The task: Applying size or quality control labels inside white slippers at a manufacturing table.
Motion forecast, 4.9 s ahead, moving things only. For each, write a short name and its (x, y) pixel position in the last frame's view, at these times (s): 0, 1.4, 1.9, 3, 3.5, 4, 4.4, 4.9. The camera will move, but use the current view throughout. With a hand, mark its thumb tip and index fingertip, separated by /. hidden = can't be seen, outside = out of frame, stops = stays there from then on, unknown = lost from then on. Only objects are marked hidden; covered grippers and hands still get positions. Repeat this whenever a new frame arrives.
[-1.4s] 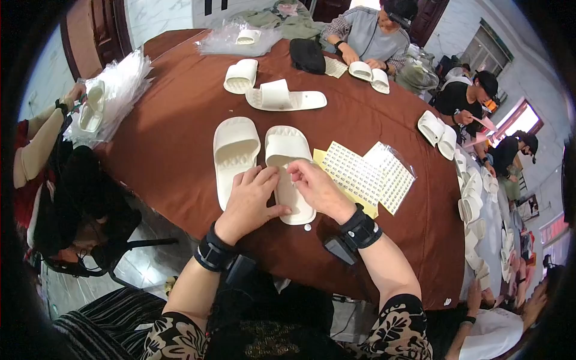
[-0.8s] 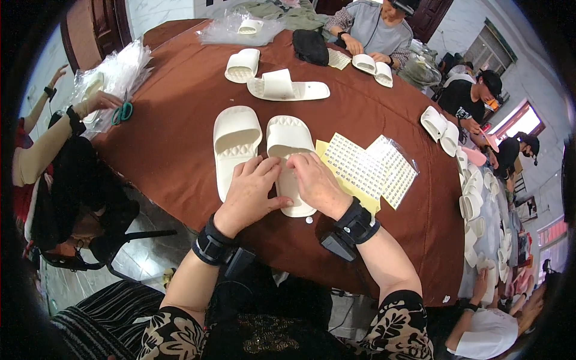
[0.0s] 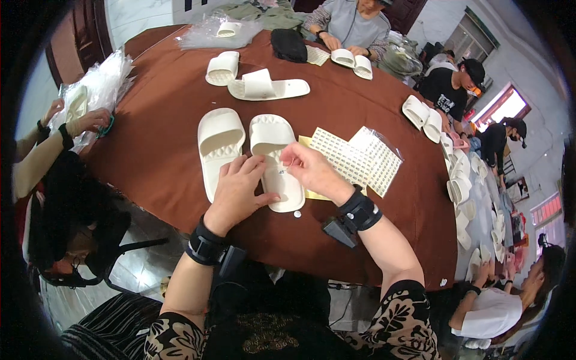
small round size sticker: hidden hidden (312, 174) hidden (281, 176) stops
left hand: (273, 197)/(265, 165) (271, 197)/(262, 165) (273, 196)/(264, 164) (271, 198)/(269, 171) (270, 197)/(266, 166) (266, 194)/(265, 166) (231, 167)/(234, 151) (198, 172)/(197, 162)
right hand: (288, 168)/(284, 161) (331, 175)/(329, 171) (317, 171)/(315, 163) (299, 188)/(285, 180) (312, 184)/(300, 182) (361, 183)/(353, 179) (337, 155)/(331, 155) (270, 133)/(258, 111)

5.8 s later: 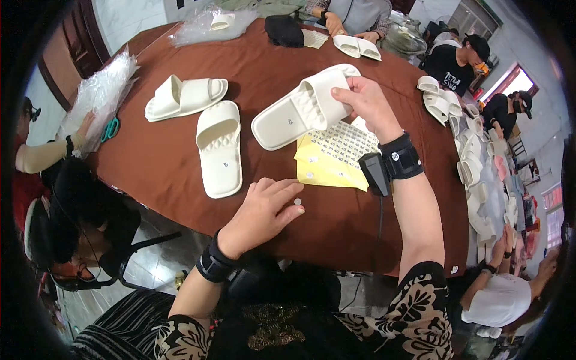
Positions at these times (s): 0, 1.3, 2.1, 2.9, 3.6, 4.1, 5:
white slipper: (220, 148) (220, 148) (231, 151) (287, 94) hidden hidden hidden
white slipper: (304, 108) (345, 101) (289, 142) (325, 117) hidden hidden hidden
white slipper: (168, 100) (168, 100) (168, 100) (168, 100) (189, 92) (226, 104) (229, 142)
white slipper: (200, 94) (200, 94) (200, 94) (200, 94) (218, 93) (275, 111) (282, 144)
small round size sticker: (291, 121) hidden (265, 145) hidden hidden hidden hidden
left hand: (299, 210)/(300, 189) (265, 152)/(266, 134) (217, 137)/(214, 112) (188, 98)/(181, 97) (189, 93)/(171, 90) (226, 114)/(203, 91) (210, 139)/(216, 104)
right hand: (332, 88)/(333, 93) (390, 104)/(383, 106) (329, 130)/(325, 131) (348, 121)/(345, 116) (460, 139)/(460, 133) (306, 103)/(302, 99) (275, 79)/(274, 72)

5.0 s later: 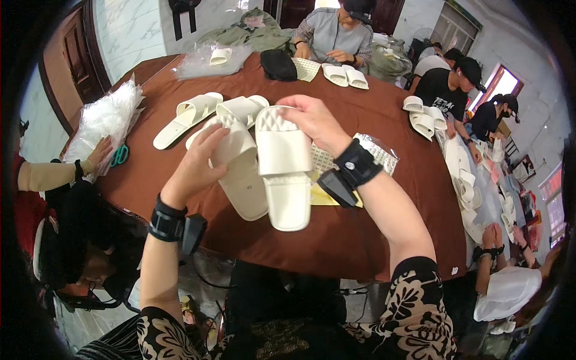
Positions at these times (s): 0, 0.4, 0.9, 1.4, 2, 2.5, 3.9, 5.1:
white slipper: (285, 168) (281, 179) stops
left hand: (222, 165)/(227, 134) (263, 201)/(263, 178) (283, 220)/(275, 187) (285, 219)/(275, 187) (284, 219)/(277, 186) (277, 212)/(270, 186) stops
right hand: (277, 113)/(275, 106) (293, 154)/(288, 145) (302, 194)/(294, 185) (301, 193)/(295, 183) (308, 181)/(304, 176) (325, 183)/(323, 180) (335, 174)/(332, 172) (335, 185)/(332, 179)

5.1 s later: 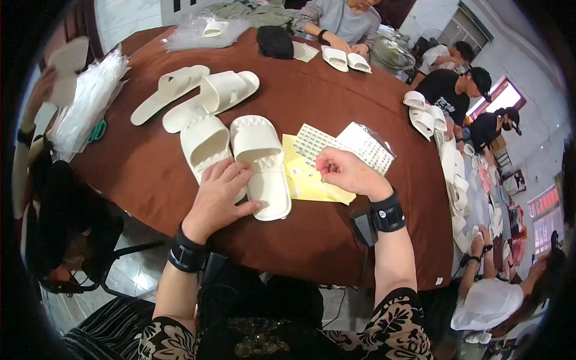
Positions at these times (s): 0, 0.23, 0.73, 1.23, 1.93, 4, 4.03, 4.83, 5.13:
white slipper: (208, 150) (208, 150) (208, 150) (208, 150) (208, 150) (175, 163) (168, 165) (126, 193) (196, 167)
white slipper: (261, 166) (261, 166) (261, 166) (261, 166) (261, 166) (218, 157) (215, 158) (169, 177) (255, 151)
small round size sticker: (321, 179) (285, 179) (272, 183) (268, 177) hidden hidden hidden hidden hidden
left hand: (258, 205)/(251, 173) (261, 205)/(253, 172) (260, 208)/(253, 174) (256, 202)/(250, 169) (248, 168)/(250, 159) (154, 172)/(133, 162) (144, 169)/(121, 160) (96, 200)/(86, 174) (127, 176)/(125, 151)
right hand: (323, 178)/(320, 171) (290, 180)/(288, 172) (276, 172)/(274, 167) (271, 161)/(272, 158) (261, 130)/(257, 121) (235, 161)/(224, 144) (236, 160)/(224, 143) (212, 167)/(207, 113) (282, 142)/(266, 124)

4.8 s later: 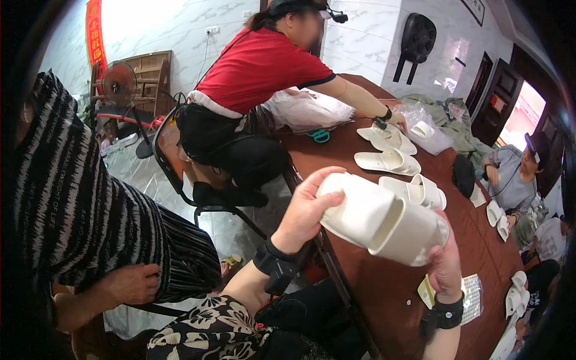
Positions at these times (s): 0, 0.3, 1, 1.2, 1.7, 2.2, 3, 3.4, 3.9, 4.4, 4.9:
white slipper: (358, 210) (386, 230) hidden hidden hidden hidden hidden hidden hidden hidden hidden
white slipper: (407, 231) (428, 251) hidden hidden hidden hidden hidden hidden hidden hidden hidden
white slipper: (388, 162) (388, 162) (388, 162) (388, 162) (389, 163) (393, 181) (400, 227) stops
white slipper: (414, 192) (414, 192) (414, 192) (414, 192) (410, 194) (411, 215) (423, 259) stops
left hand: (342, 193)/(343, 170) (366, 201)/(369, 184) (358, 213)/(359, 208) (360, 206)/(361, 199) (374, 178)/(368, 164) (382, 204)/(374, 184) (392, 266)/(395, 246) (398, 282)/(410, 263) (398, 282)/(410, 263) unknown
right hand: (439, 247)/(435, 212) (448, 257)/(445, 239) (498, 286)/(495, 278) (455, 233)/(457, 223) (417, 203)/(431, 189) (427, 220)/(432, 197) (439, 254)/(445, 241) (423, 271)/(420, 263) (421, 273)/(420, 262) (421, 266)/(420, 260) (418, 266)/(418, 260)

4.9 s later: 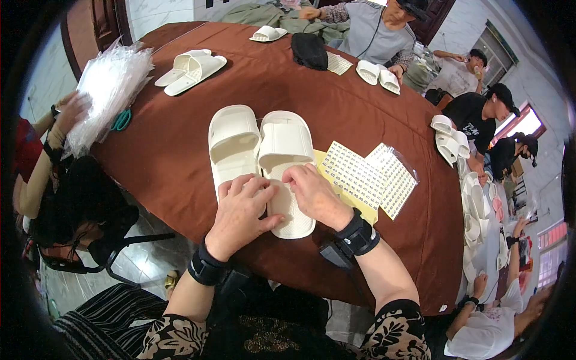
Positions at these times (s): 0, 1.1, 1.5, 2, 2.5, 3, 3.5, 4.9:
left hand: (278, 218)/(275, 189) (274, 196)/(274, 188) (272, 185)/(273, 181) (272, 186)/(272, 181) (270, 187)/(271, 181) (270, 186)/(271, 182) (269, 186)/(269, 182) (283, 201)/(297, 196)
right hand: (293, 183)/(288, 177) (298, 183)/(291, 177) (299, 183)/(294, 177) (330, 173)/(328, 168) (324, 174)/(325, 171) (341, 181)/(339, 178) (342, 187)/(340, 182) (312, 181)/(305, 174)

